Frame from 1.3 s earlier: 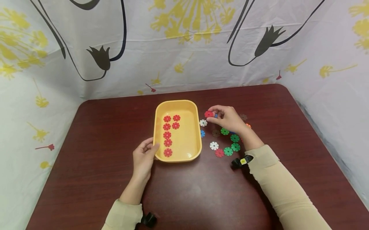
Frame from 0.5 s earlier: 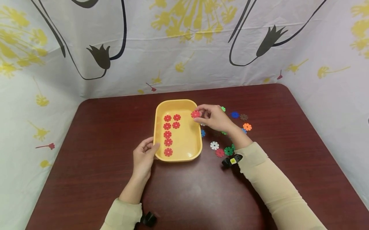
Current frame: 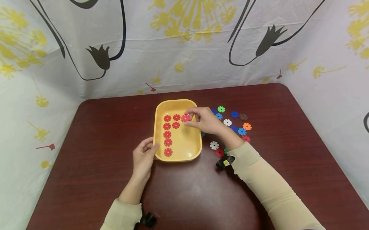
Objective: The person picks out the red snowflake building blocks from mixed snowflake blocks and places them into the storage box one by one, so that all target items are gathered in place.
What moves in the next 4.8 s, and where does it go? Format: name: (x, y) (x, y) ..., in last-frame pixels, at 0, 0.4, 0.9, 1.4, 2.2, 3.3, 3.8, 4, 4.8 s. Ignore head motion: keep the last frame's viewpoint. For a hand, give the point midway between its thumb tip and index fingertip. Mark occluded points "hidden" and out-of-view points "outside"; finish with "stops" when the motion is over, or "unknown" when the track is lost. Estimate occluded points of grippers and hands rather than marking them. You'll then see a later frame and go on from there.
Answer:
red snowflake block: (186, 118) (179, 120) (174, 123) (171, 126) (176, 133) stops
right hand: (187, 120) (181, 121) (175, 124) (173, 127) (178, 130) (201, 122) (212, 128) (215, 130) (222, 142)

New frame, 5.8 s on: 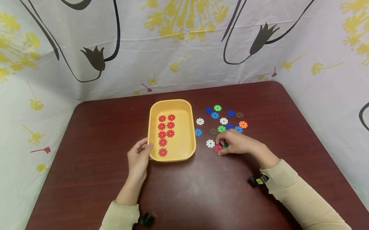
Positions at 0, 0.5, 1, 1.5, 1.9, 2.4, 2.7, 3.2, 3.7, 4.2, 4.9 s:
red snowflake block: (218, 148) (216, 143) (215, 136) (210, 124) (202, 122) (191, 122) (186, 123) (176, 127) (172, 134) (174, 139) (175, 140)
right hand: (221, 151) (218, 145) (216, 139) (211, 128) (204, 125) (192, 125) (188, 126) (178, 130) (175, 137) (177, 142) (180, 125)

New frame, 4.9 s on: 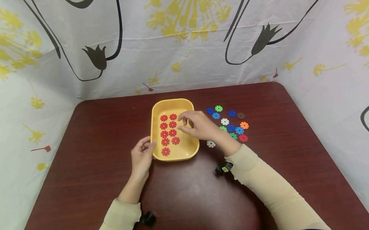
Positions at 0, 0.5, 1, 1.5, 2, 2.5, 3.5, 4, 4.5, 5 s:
red snowflake block: (243, 138) (243, 138) (243, 138) (243, 138) (243, 138) (243, 138) (246, 137) (230, 126) (213, 125) (198, 127)
right hand: (182, 125) (201, 121) (218, 122) (228, 127) (242, 139) (247, 139) (247, 139) (231, 129) (215, 128) (199, 130)

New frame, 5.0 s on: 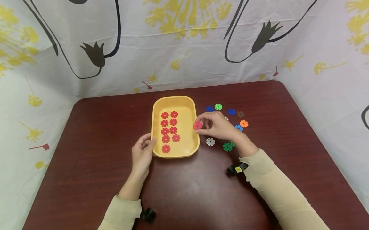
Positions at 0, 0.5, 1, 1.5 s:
red snowflake block: (198, 126) (185, 131) (176, 141) (176, 146)
right hand: (199, 128) (187, 133) (179, 144) unknown

